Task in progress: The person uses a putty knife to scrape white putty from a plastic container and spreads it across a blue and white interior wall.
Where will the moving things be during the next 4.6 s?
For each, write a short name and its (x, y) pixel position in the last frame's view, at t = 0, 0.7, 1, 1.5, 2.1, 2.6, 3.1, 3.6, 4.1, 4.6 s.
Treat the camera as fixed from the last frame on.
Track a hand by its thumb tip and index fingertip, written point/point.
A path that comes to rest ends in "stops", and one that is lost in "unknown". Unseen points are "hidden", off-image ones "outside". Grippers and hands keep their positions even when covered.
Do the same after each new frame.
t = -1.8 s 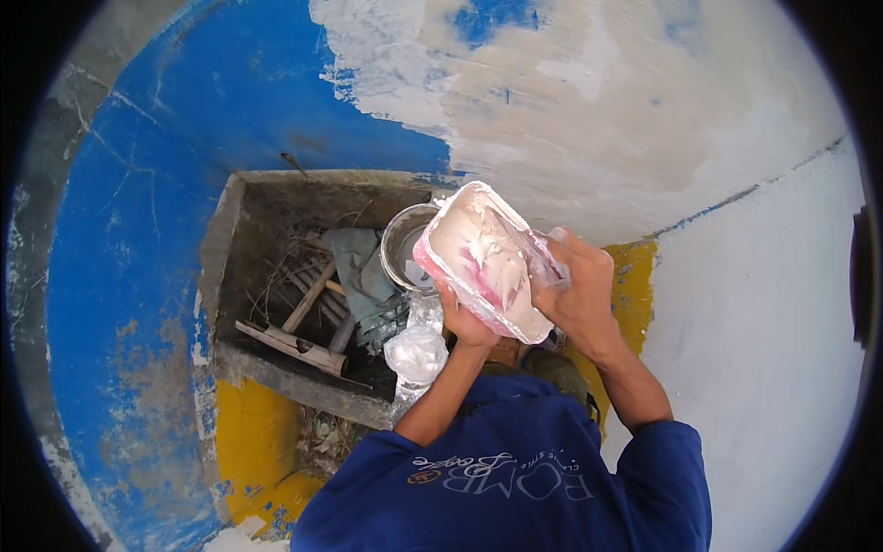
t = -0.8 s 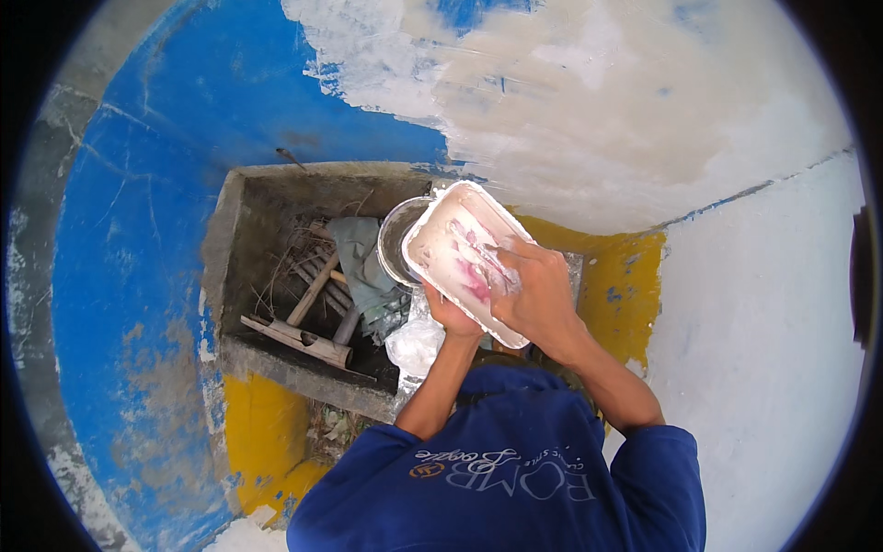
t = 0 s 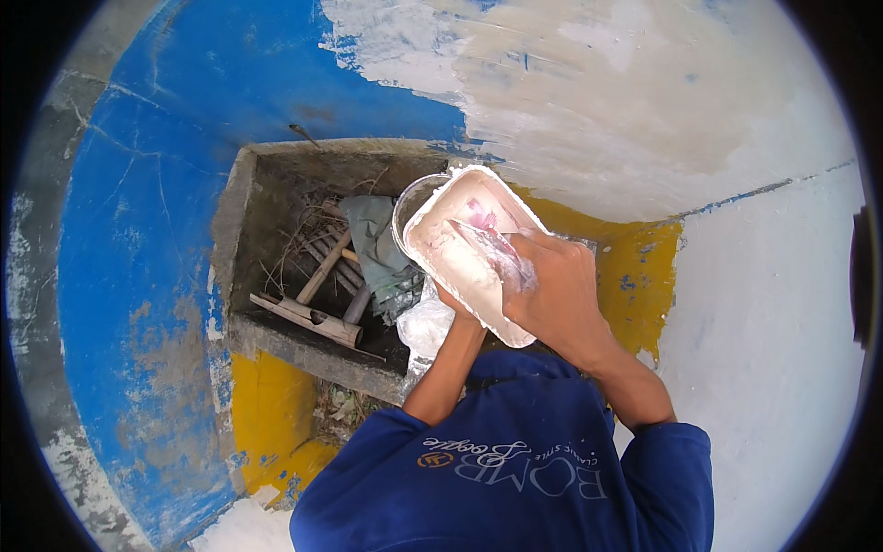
rectangular pink plastic putty container: (476, 253) (485, 241) (483, 243) (489, 248) (480, 241) (480, 247) (475, 244) (468, 249) (479, 235) (472, 236)
red putty-covered putty knife: (497, 254) (490, 291) (508, 260) (492, 262) (509, 221) (477, 271) (487, 258) (481, 255) (475, 273) (467, 252)
left hand: (452, 250)/(473, 223) (424, 261)/(452, 215) (423, 255)/(456, 210) (441, 252)/(466, 219) (429, 242)/(457, 206) (429, 252)/(456, 218) (424, 247)/(448, 212) (422, 251)/(444, 219) (414, 249)/(448, 208) unknown
right hand: (503, 282)/(499, 254) (509, 299)/(499, 275) (520, 275)/(515, 251) (512, 268)/(509, 236) (512, 250)/(509, 221) (499, 281)/(488, 255) (509, 270)/(502, 240) (489, 276)/(489, 249) (494, 285)/(491, 263) (485, 268)/(479, 239)

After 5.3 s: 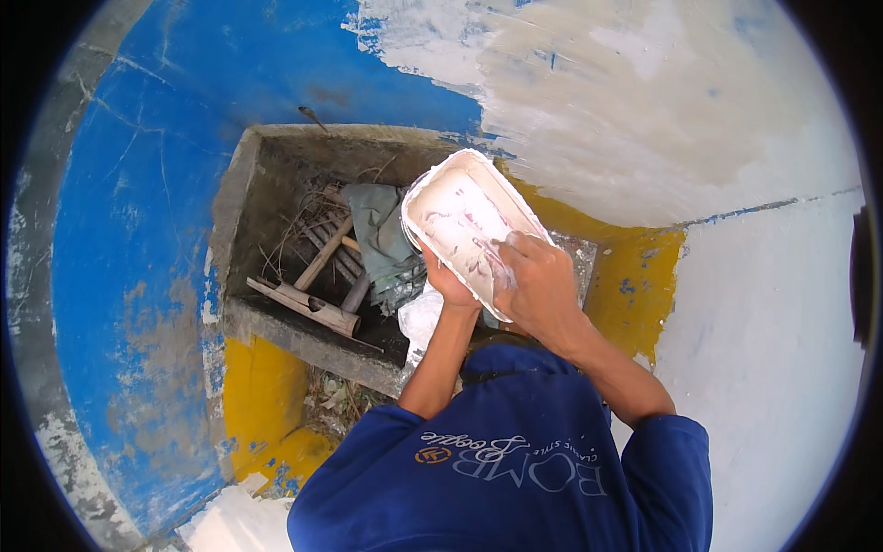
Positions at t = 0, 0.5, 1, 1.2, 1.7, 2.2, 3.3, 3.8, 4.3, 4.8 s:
red putty-covered putty knife: (498, 262) (491, 228) (506, 254) (486, 253) (484, 239) (481, 243) (475, 259) (474, 234) (493, 223) (467, 253)
right hand: (503, 271)/(499, 246) (496, 260)/(493, 228) (511, 265)/(508, 239) (492, 274)/(492, 248) (493, 262)/(489, 234) (487, 265)/(484, 235) (489, 271)/(487, 243) (485, 257)/(482, 224) (495, 253)/(494, 223) (487, 263)/(484, 235)

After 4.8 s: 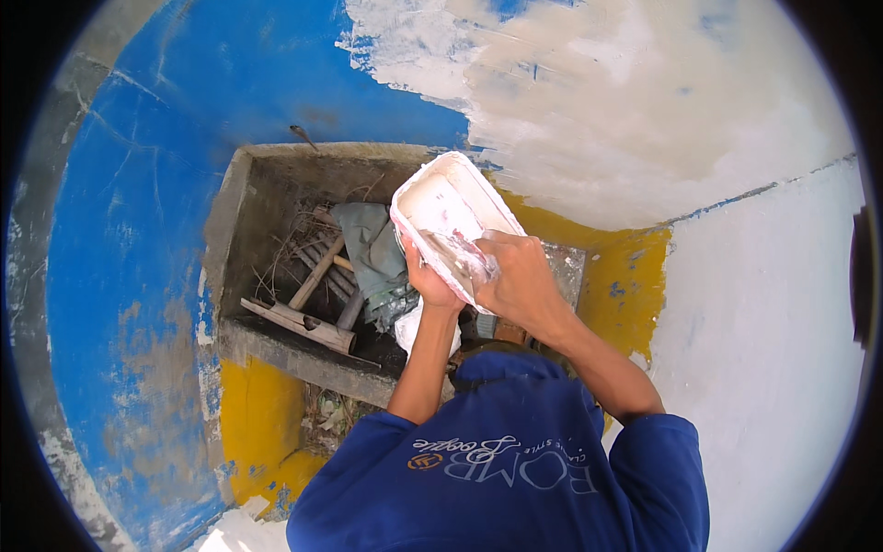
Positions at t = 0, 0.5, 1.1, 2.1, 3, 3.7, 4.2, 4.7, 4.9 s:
rectangular pink plastic putty container: (461, 230) (445, 237) (455, 244) (441, 240) (451, 239) (465, 239) (423, 252) (408, 273) (416, 271)
red putty-covered putty knife: (464, 257) (462, 255) (472, 227) (454, 264) (452, 257) (514, 223) (518, 96) (557, 60) (566, 90)
left hand: (401, 240)/(432, 205) (383, 247)/(419, 203) (414, 246)/(433, 214) (385, 248)/(414, 205) (401, 241)/(421, 207) (406, 236)/(439, 210) (368, 256)/(402, 222) (357, 276)/(386, 245) (365, 271)/(396, 243)
right hand: (483, 265)/(479, 239) (480, 265)/(472, 242) (482, 253)/(478, 222) (467, 273)/(460, 251) (460, 275)/(463, 251) (524, 220)/(520, 218) (545, 108)/(528, 96) (576, 70)/(572, 62) (583, 101)/(580, 86)

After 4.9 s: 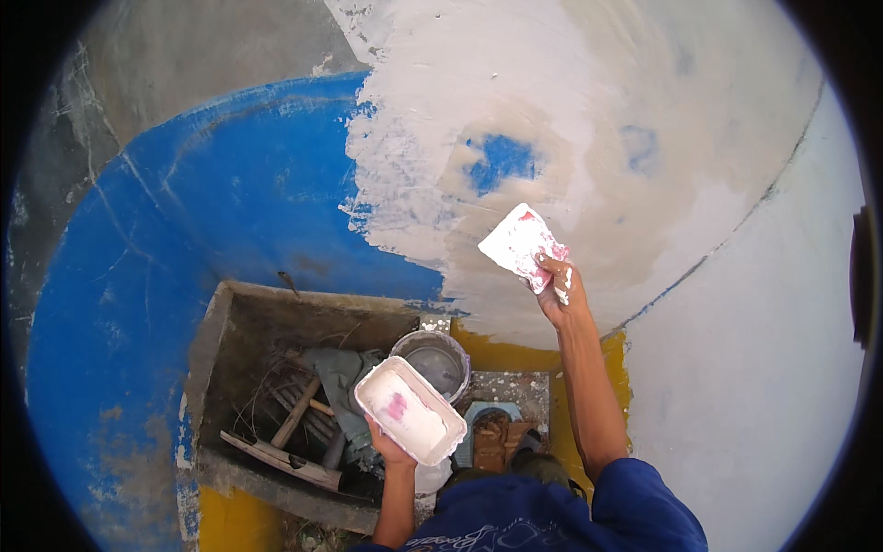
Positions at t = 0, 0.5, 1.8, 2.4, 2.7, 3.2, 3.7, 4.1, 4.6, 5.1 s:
rectangular pink plastic putty container: (410, 411) (399, 418) (378, 423) (380, 426) (387, 421) (385, 426) (393, 419) stops
red putty-covered putty knife: (524, 247) (501, 211) (495, 188) (526, 150) (497, 198) (491, 211) (508, 179) (493, 240) (516, 227) (524, 217)
left hand: (364, 413)/(389, 388) (355, 418)/(378, 393) (340, 428)/(355, 401) (341, 430)/(358, 403) (349, 423)/(370, 396) (345, 431)/(362, 404) (354, 426)/(373, 401) stops
right hand: (538, 254)/(534, 241) (516, 227)/(515, 223) (489, 217)/(472, 197) (535, 179)/(517, 154) (512, 217)/(488, 196) (512, 228)/(487, 208) (512, 217)/(489, 192) (511, 260)/(484, 240) (525, 249)/(501, 229) (534, 250)/(514, 224)

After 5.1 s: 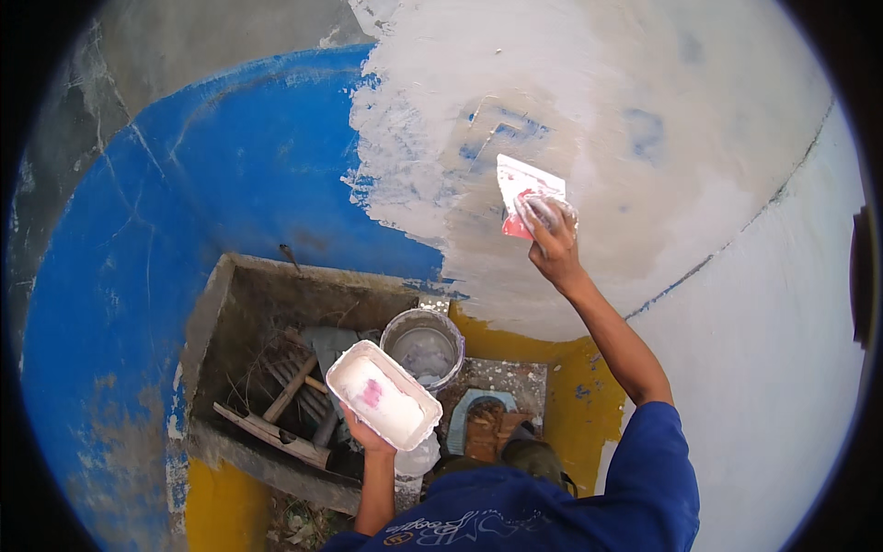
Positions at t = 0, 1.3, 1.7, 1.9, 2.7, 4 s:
red putty-covered putty knife: (531, 199) (509, 169) (495, 212) (533, 193) (484, 237) (574, 134)
right hand: (540, 233)/(520, 204) (520, 199)/(495, 169) (512, 235)/(484, 214) (545, 229)/(524, 199) (505, 256)/(477, 234) (572, 185)/(555, 143)

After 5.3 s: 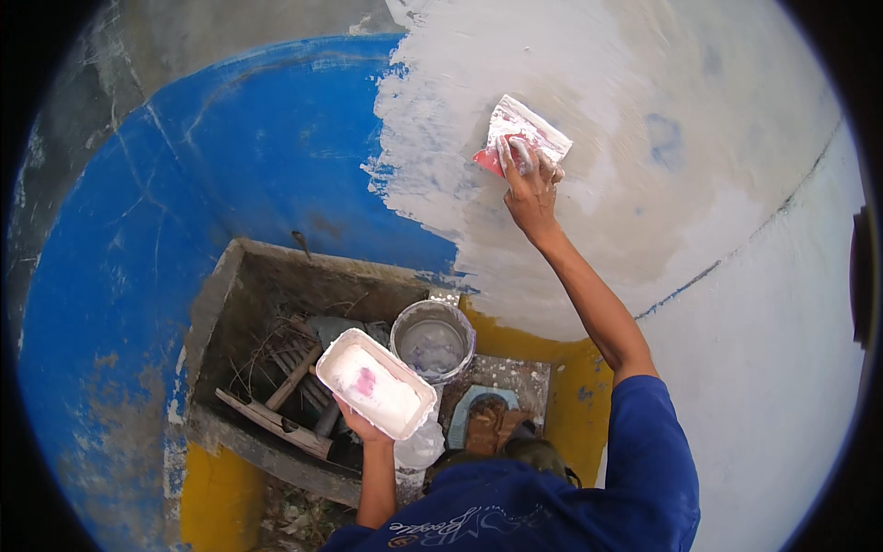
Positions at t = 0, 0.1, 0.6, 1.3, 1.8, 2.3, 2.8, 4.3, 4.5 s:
red putty-covered putty knife: (523, 139) (500, 169) (542, 109) (499, 181) (567, 141) (516, 166) (533, 190) (553, 99) (479, 191)
right hand: (516, 192)/(494, 156) (502, 208)/(478, 179) (543, 160)/(520, 117) (505, 223)/(480, 189) (568, 188)/(552, 145) (517, 207)/(494, 172) (539, 227)/(520, 190) (548, 151)/(533, 105) (490, 216)/(466, 188)

